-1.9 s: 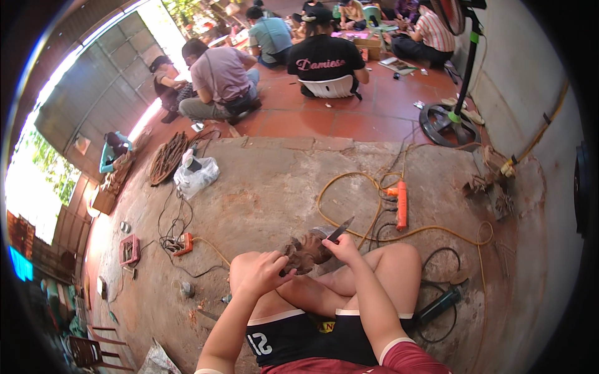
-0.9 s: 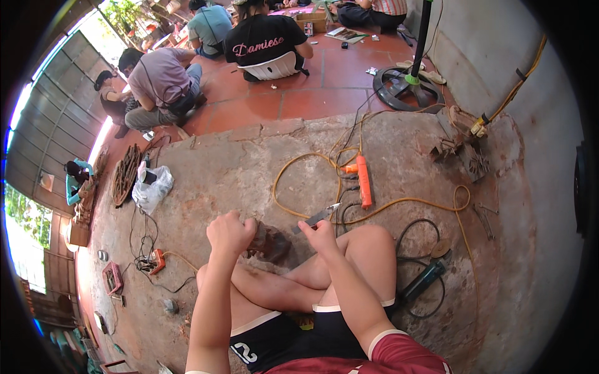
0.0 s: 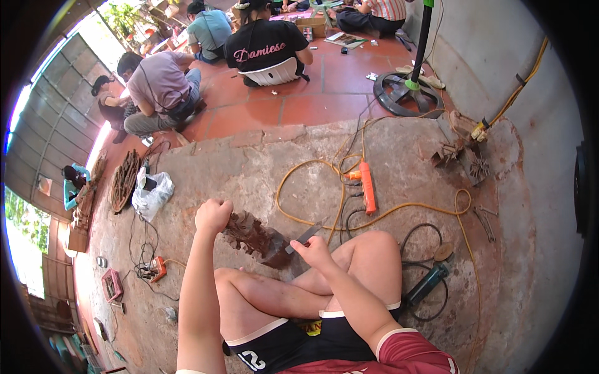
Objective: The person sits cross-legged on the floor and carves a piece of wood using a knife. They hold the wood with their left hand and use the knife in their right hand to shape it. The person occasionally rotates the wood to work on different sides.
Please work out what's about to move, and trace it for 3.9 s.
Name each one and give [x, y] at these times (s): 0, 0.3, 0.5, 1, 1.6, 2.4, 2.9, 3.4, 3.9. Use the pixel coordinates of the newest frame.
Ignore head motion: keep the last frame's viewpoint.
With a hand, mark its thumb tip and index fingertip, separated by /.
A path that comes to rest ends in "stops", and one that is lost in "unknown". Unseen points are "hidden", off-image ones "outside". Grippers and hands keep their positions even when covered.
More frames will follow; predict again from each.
carved brown wood piece: [255, 237] [255, 237] [255, 239] [253, 243] [272, 247] [271, 248] [273, 247] [291, 259] [288, 266]
steel carving knife: [304, 237] [306, 236] [303, 237] [302, 238] [309, 229] [307, 230] [306, 224] [303, 222] [300, 235]
left hand: [227, 205]/[225, 211] [227, 204]/[226, 210] [224, 206]/[222, 210] [222, 221]/[225, 228] [253, 229]/[249, 237] [254, 229]/[251, 237] [255, 231]/[251, 238] [278, 258]/[273, 254] [281, 281]/[274, 274]
right hand: [291, 242]/[299, 248] [293, 240]/[301, 246] [291, 240]/[300, 245] [282, 241]/[283, 247] [289, 235]/[290, 243] [287, 233]/[289, 243] [282, 232]/[286, 237] [290, 241]/[295, 245] [290, 246]/[297, 251]

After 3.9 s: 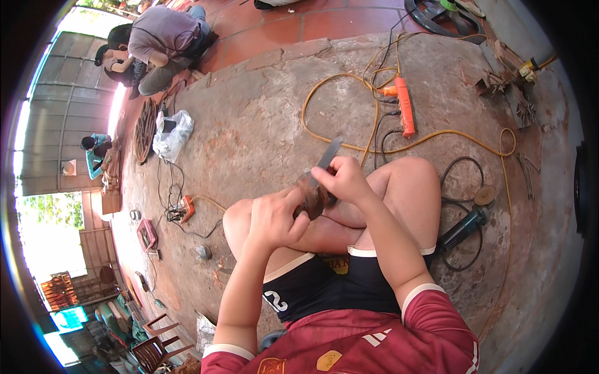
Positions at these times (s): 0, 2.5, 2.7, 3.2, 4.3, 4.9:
carved brown wood piece: [312, 196] [314, 214] [314, 213] [317, 210] [312, 214] [312, 216]
steel carving knife: [327, 158] [309, 166] [311, 160] [320, 158] [314, 169] [309, 175]
left hand: [304, 214]/[295, 206] [329, 248]/[319, 245] [329, 248]/[319, 245] [330, 248]/[320, 245] [323, 249]/[315, 245] [324, 249]/[314, 247]
right hand: [315, 171]/[323, 177] [308, 182]/[314, 179] [307, 180]/[315, 178] [312, 175]/[323, 174] [311, 191]/[317, 190] [310, 190]/[314, 188]

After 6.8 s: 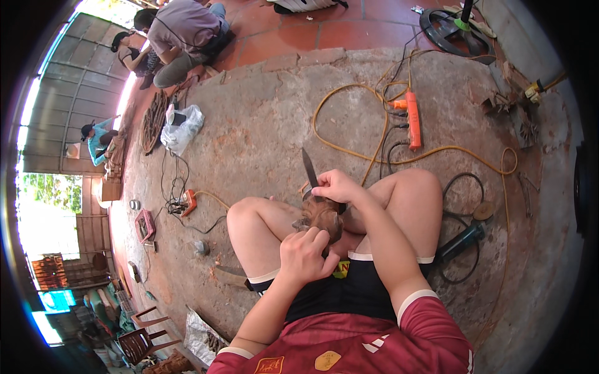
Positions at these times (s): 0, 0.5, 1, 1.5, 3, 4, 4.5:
carved brown wood piece: [320, 213] [318, 202] [333, 188] [312, 188] [322, 178] stops
steel carving knife: [310, 171] [342, 143] [353, 147] [366, 143] [352, 151] [347, 167] [348, 163]
left hand: [332, 248]/[324, 242] [315, 232]/[308, 226] [328, 198]/[323, 192] [303, 165]/[296, 165] [307, 162]/[301, 165] [300, 163]/[295, 164] [301, 165]/[297, 166]
right hand: [315, 185]/[323, 186] [331, 156]/[337, 163] [339, 154]/[341, 157] [356, 142]/[358, 149] [331, 158]/[333, 164] [326, 163]/[331, 174] [326, 162]/[331, 170]

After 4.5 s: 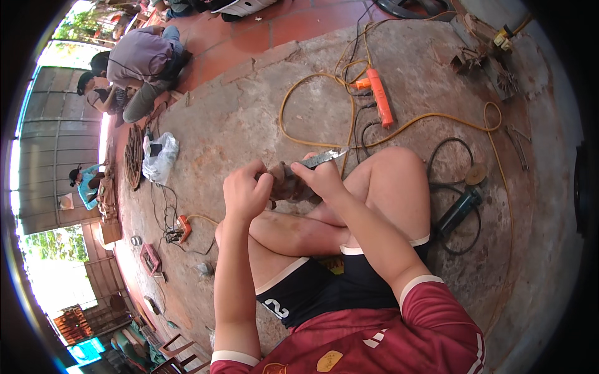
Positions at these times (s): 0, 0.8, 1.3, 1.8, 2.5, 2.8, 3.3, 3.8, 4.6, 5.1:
carved brown wood piece: [285, 183] [274, 214] [268, 215] [267, 218] [268, 218] [267, 220] [265, 219] [266, 212] [254, 201] [250, 199]
steel carving knife: [316, 161] [302, 178] [296, 184] [289, 185] [292, 178] [284, 185] [291, 183] [297, 176] stops
left hand: [266, 176]/[263, 178] [255, 235]/[249, 230] [247, 242]/[243, 238] [247, 242]/[243, 238] [250, 243]/[245, 237] [250, 244]/[244, 239] [245, 244]/[241, 238] [239, 241]/[235, 234] [209, 220]/[213, 219] [202, 215]/[207, 220]
right hand: [294, 165]/[301, 171] [281, 190]/[284, 192] [272, 196]/[273, 196] [271, 197]/[274, 198] [275, 192]/[278, 192] [273, 196]/[276, 199] [274, 197]/[276, 199] [281, 191]/[286, 193] [284, 185]/[292, 186] [283, 183]/[291, 184]

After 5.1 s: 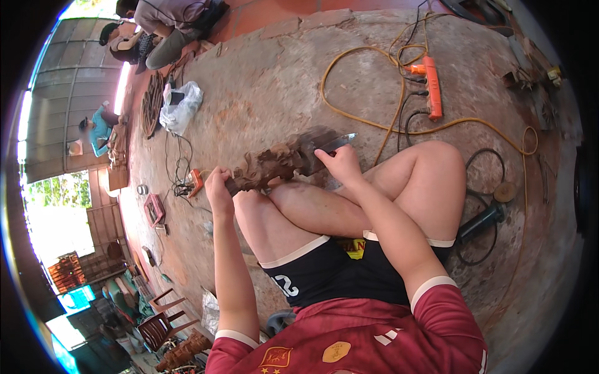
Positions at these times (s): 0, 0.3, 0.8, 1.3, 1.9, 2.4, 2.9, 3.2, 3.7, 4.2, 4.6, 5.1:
carved brown wood piece: [279, 163] [281, 164] [291, 175] [301, 176] [299, 179] [298, 179] [297, 179] [298, 178] [298, 179] [295, 178] stops
steel carving knife: [334, 145] [338, 142] [341, 137] [347, 133] [344, 133] [334, 140] [334, 139] [338, 137] [336, 140] stops
left hand: [223, 172]/[227, 179] [229, 176]/[232, 178] [249, 191]/[249, 187] [261, 198]/[259, 192] [260, 201]/[259, 194] [264, 203]/[259, 195] [263, 203]/[259, 196] [261, 203]/[256, 195] [260, 203]/[256, 195] [254, 203]/[253, 194] [249, 200]/[249, 193] [250, 201]/[249, 193]
right hand: [317, 152]/[325, 154] [321, 148]/[328, 149] [324, 148]/[331, 150] [331, 150]/[340, 153] [329, 149]/[338, 152] [320, 150]/[327, 154] [315, 154]/[321, 158] [315, 151]/[321, 156] [315, 152]/[320, 158] [315, 156]/[322, 157] [311, 155]/[316, 160] [313, 155]/[322, 159]

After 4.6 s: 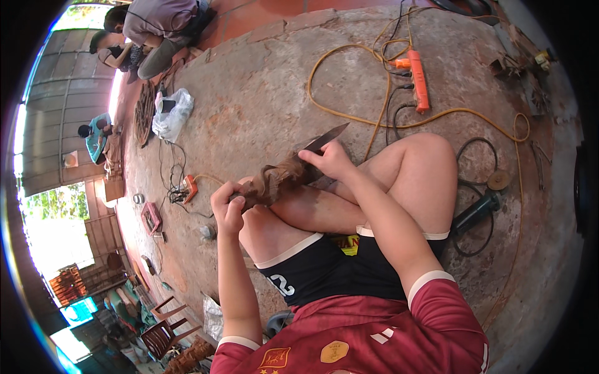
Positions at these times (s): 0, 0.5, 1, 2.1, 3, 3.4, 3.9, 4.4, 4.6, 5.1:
steel carving knife: [324, 139] [324, 139] [315, 147] [318, 145] [313, 147] [308, 153] [308, 150] [312, 154] [315, 159] [318, 163]
right hand: [301, 154]/[306, 159] [302, 154]/[311, 158] [298, 158]/[302, 160] [298, 157]/[304, 163] [292, 159]/[299, 168] [287, 162]/[292, 170] [291, 160]/[291, 159] [285, 164]/[293, 163] [283, 167]/[294, 166] [284, 166]/[297, 169]

